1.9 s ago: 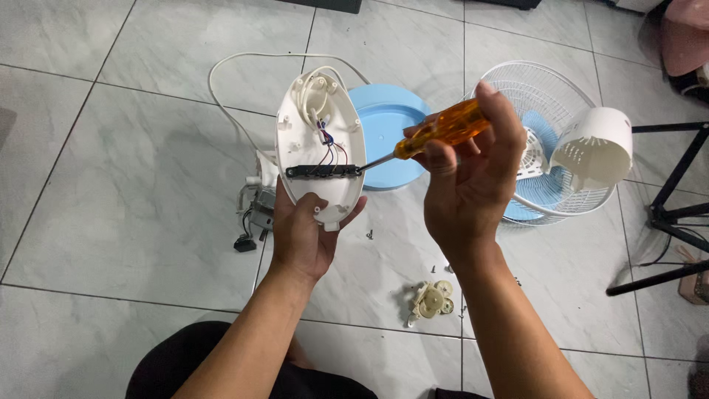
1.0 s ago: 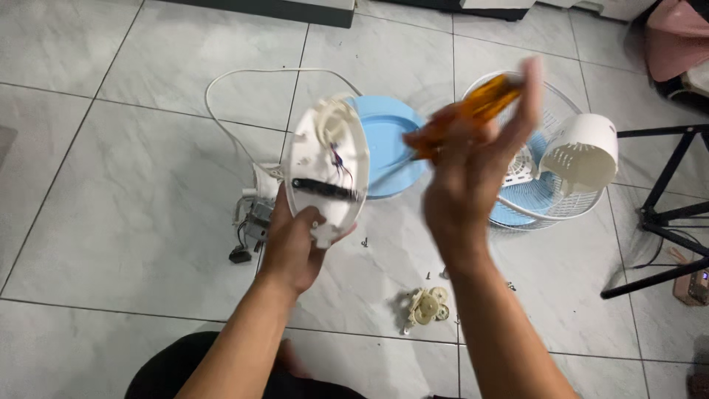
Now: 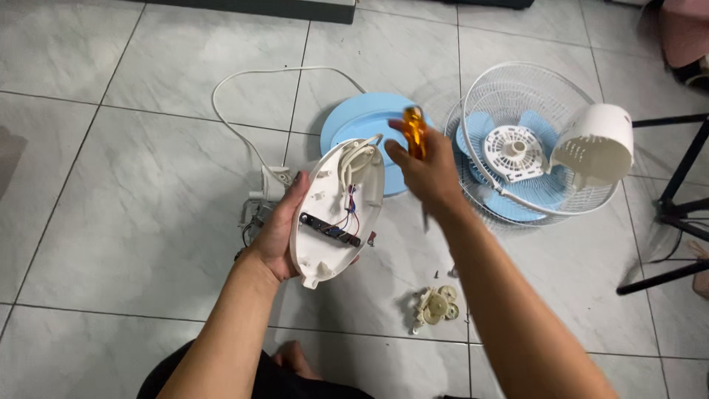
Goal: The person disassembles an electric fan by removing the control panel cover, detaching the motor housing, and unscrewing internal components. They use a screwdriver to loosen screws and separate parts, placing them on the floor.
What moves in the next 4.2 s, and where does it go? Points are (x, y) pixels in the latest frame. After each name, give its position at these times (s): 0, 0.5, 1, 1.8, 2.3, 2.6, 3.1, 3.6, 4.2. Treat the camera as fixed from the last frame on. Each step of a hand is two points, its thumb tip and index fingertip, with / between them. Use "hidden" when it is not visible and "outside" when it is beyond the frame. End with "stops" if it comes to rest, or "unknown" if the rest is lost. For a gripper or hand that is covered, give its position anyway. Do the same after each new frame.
orange-handled screwdriver: (419, 155) (411, 134) (404, 155) (406, 130) (408, 148) (406, 138) (396, 159) (400, 130) (410, 131)
left hand: (301, 169)/(357, 177) (295, 168)/(352, 173) (292, 167)/(350, 172) (295, 167)/(358, 174) (283, 164)/(349, 166) (288, 164)/(352, 168) (285, 165)/(347, 165) (292, 166)/(353, 170) (304, 171)/(353, 176)
right hand: (388, 141)/(391, 123) (379, 139)/(379, 138) (383, 168)/(383, 162) (382, 143)/(380, 138) (386, 166)/(391, 156) (381, 149)/(381, 121) (374, 168)/(382, 165) (377, 138)/(377, 134) (378, 140)/(375, 126)

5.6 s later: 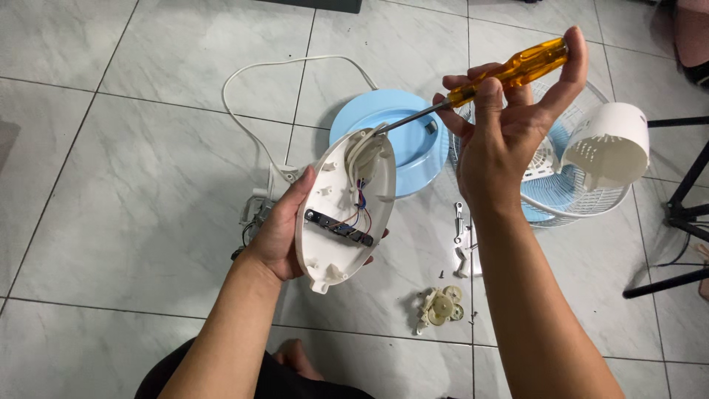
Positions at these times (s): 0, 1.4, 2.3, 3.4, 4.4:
orange-handled screwdriver: (471, 92) (457, 88) (457, 89) (424, 128) (415, 176)
white fan stand with control panel: (345, 208) (344, 207) (344, 207) (343, 209) (348, 230)
left hand: (308, 164)/(360, 165) (310, 163)/(369, 175) (310, 166)/(363, 171) (308, 163)/(362, 170) (327, 183)/(356, 173)
right hand: (487, 75)/(573, 41) (520, 57)/(523, 33) (501, 59)/(510, 32) (385, 138)/(384, 141) (383, 153)/(390, 167)

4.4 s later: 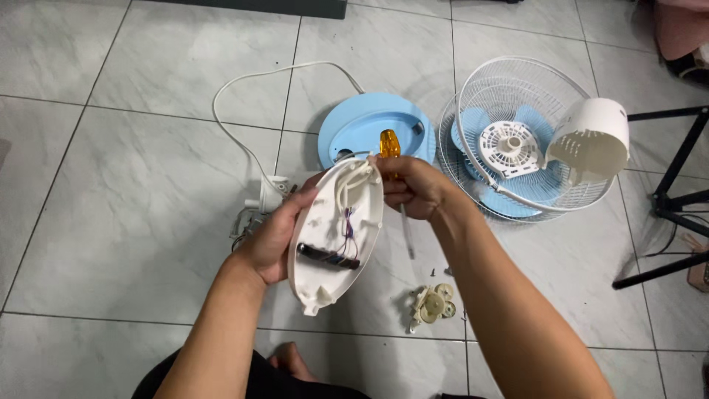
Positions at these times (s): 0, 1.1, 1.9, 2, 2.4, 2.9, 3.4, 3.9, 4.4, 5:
orange-handled screwdriver: (394, 177) (383, 194) (406, 235) (404, 259) stops
white fan stand with control panel: (337, 233) (330, 228) (327, 222) (328, 223) (327, 226) (332, 226) (332, 224) (332, 214) (331, 180) (320, 164)
round blue fan base: (374, 135) (374, 135) (374, 135) (374, 135) (374, 135) (374, 135) (374, 135) (374, 135) (374, 135) (385, 146)
left hand: (313, 187)/(344, 176) (331, 187)/(327, 181) (327, 176)/(320, 170) (328, 177)/(321, 171) (333, 182)/(324, 169) (337, 188)/(333, 171) (336, 183)/(331, 172) (322, 166)/(318, 160) (308, 136)/(295, 142) (278, 105)/(292, 122)
right hand: (371, 155)/(378, 169) (357, 168)/(362, 171) (390, 197)/(411, 190) (372, 178)/(373, 186) (347, 158)/(346, 172) (339, 160)/(346, 166) (368, 151)/(367, 160) (344, 211)/(361, 162) (328, 242)/(371, 150) (398, 151)/(422, 142)

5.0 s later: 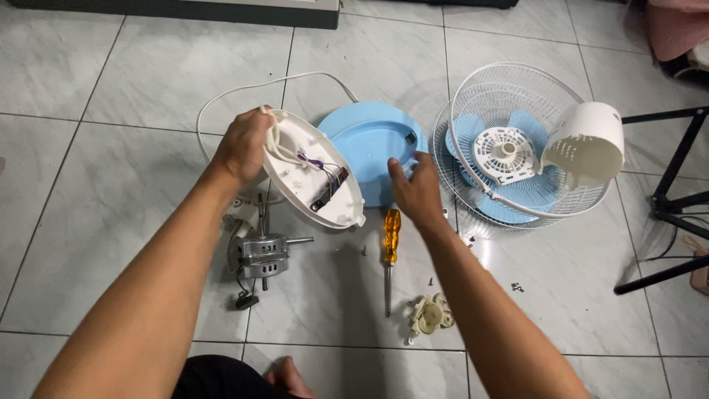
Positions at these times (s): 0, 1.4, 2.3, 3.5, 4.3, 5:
white fan stand with control panel: (310, 172) (297, 164) (315, 192) (315, 191) (281, 171) (298, 158)
round blue fan base: (373, 152) (377, 134) (344, 169) (317, 160) (316, 156) (337, 139)
left hand: (266, 114)/(281, 131) (237, 120)/(262, 122) (288, 140)/(288, 163) (284, 135)/(288, 146) (319, 224)/(316, 212) (324, 172)/(320, 163)
right hand: (388, 157)/(412, 147) (410, 174)/(428, 153) (337, 170)/(349, 140) (347, 214)/(343, 162) (324, 206)/(336, 183) (351, 175)/(370, 154)

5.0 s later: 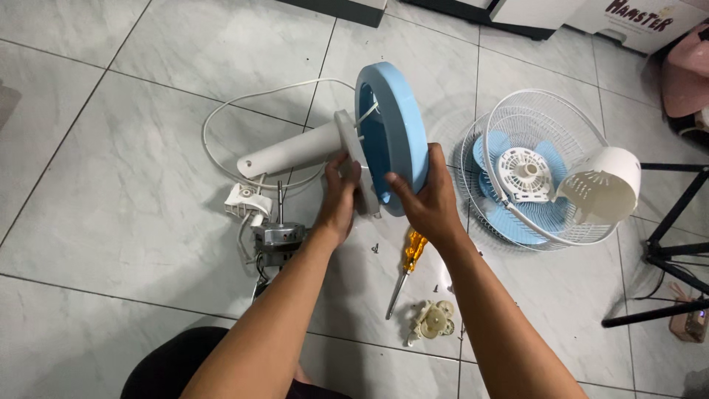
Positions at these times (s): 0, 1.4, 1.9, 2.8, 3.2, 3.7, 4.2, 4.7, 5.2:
white fan stand with control panel: (327, 146) (345, 140) (337, 143) (301, 152) (303, 150) (311, 147) (315, 148) (329, 144) (354, 139)
round blue fan base: (391, 135) (401, 150) (388, 161) (361, 173) (364, 169) (369, 171) (375, 169) (389, 167) (416, 153)
white power cord: (222, 106) (222, 106) (222, 106) (233, 109) (237, 106) (240, 103) (235, 105) (233, 110) (238, 119)
left hand: (354, 166)/(345, 155) (398, 207)/(361, 141) (360, 151)/(374, 152) (354, 186)/(334, 131) (357, 196)/(336, 132) (372, 202)/(343, 131) (400, 202)/(348, 128) (423, 197)/(370, 122) (447, 206)/(393, 130)
right hand: (388, 174)/(410, 157) (400, 188)/(413, 166) (373, 222)/(400, 171) (366, 148)/(369, 134) (388, 125)/(386, 131) (369, 143)/(387, 122) (379, 148)/(384, 119) (391, 148)/(388, 127) (424, 134)/(413, 133)

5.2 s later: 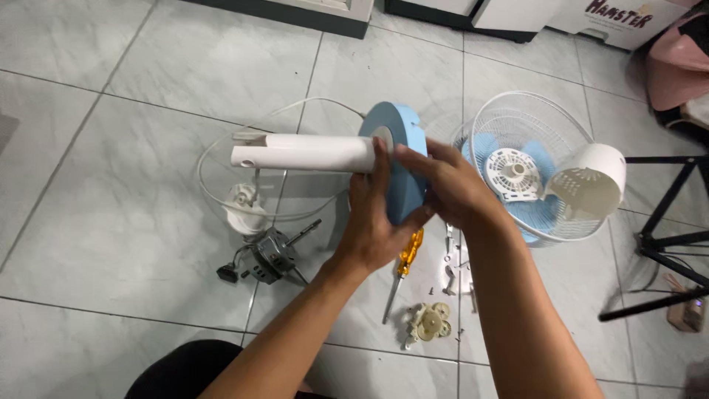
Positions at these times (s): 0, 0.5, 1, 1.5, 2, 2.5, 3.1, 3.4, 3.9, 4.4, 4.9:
white fan stand with control panel: (338, 153) (357, 150) (389, 130) (391, 143) (390, 164) (377, 164) (405, 156) (404, 160) (404, 171) (381, 171) (373, 175)
round blue fan base: (399, 164) (401, 162) (413, 152) (404, 176) (385, 192) (367, 191) (396, 185) (396, 199) (393, 214) (381, 210) (364, 212)
metal fan motor with white bracket: (271, 256) (271, 256) (271, 256) (280, 235) (266, 166) (269, 156) (265, 149) (267, 147) (275, 144) (289, 184) (273, 176)
white power cord: (211, 146) (211, 146) (211, 146) (211, 146) (200, 106) (201, 109) (187, 104) (194, 110) (192, 106) (199, 125) (200, 124)
left hand: (431, 214)/(375, 143) (369, 209)/(376, 182) (312, 239)/(287, 224) (303, 236)/(268, 196) (285, 180)/(263, 148) (288, 172)/(266, 138) (291, 160)/(272, 117) (289, 161)/(269, 118) (298, 151)/(280, 113) (294, 199)/(287, 167) (303, 190)/(281, 149)
right hand: (403, 146)/(396, 144) (391, 149)/(415, 120) (424, 123)/(435, 95) (420, 127)/(425, 118) (410, 146)/(402, 139) (378, 169)/(385, 129) (387, 159)/(397, 139) (385, 168)/(400, 156) (383, 176)/(397, 161) (366, 177)/(389, 146) (361, 177)/(397, 160)

